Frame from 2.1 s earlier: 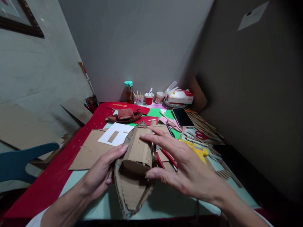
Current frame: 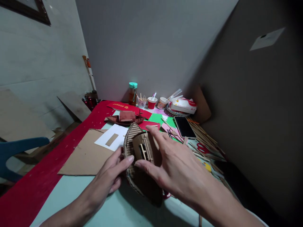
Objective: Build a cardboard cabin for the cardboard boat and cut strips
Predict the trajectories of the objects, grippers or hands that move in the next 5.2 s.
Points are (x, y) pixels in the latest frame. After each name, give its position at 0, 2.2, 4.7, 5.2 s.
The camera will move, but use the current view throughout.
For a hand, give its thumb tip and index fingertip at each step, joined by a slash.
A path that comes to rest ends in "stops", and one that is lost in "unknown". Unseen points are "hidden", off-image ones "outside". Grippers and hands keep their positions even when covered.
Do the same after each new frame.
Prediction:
cardboard boat hull: (140, 173) (131, 166) (127, 161) (148, 169)
cardboard cabin: (144, 150) (122, 151) hidden (112, 141)
left hand: (135, 153)/(134, 149) (119, 162)/(118, 137) unknown
right hand: (141, 161)/(146, 128) (142, 169)/(138, 155) (142, 160)/(137, 160) (163, 157)/(156, 153)

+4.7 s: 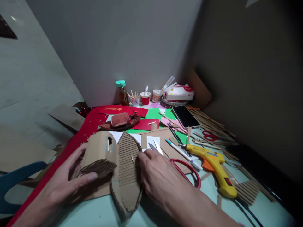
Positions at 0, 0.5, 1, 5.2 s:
cardboard boat hull: (127, 173) (153, 184) (179, 223) hidden
cardboard cabin: hidden (106, 153) (104, 160) (103, 154)
right hand: (145, 168)/(139, 168) (167, 161)/(159, 158) (188, 181)/(177, 174) (87, 175)/(100, 133)

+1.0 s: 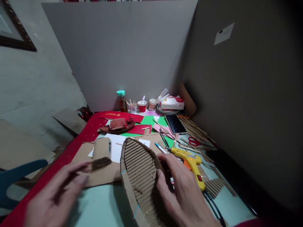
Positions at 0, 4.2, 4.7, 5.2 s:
cardboard boat hull: (143, 186) hidden hidden (98, 166)
cardboard cabin: (102, 153) (101, 150) (103, 145) (115, 152)
right hand: (161, 170)/(154, 165) (87, 165)/(100, 133) (109, 149)/(102, 129) (127, 161)/(104, 144)

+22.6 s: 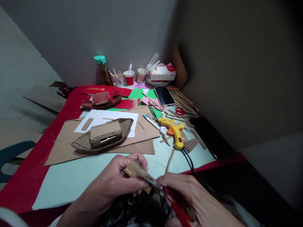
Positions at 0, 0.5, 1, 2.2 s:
large red-handled scissors: (166, 194) hidden hidden (146, 135)
small cardboard strip: (135, 172) (134, 175) (138, 174) (107, 167)
left hand: (151, 183)/(144, 185) (146, 180)/(142, 176) (144, 168)/(143, 178) (101, 167)/(104, 171)

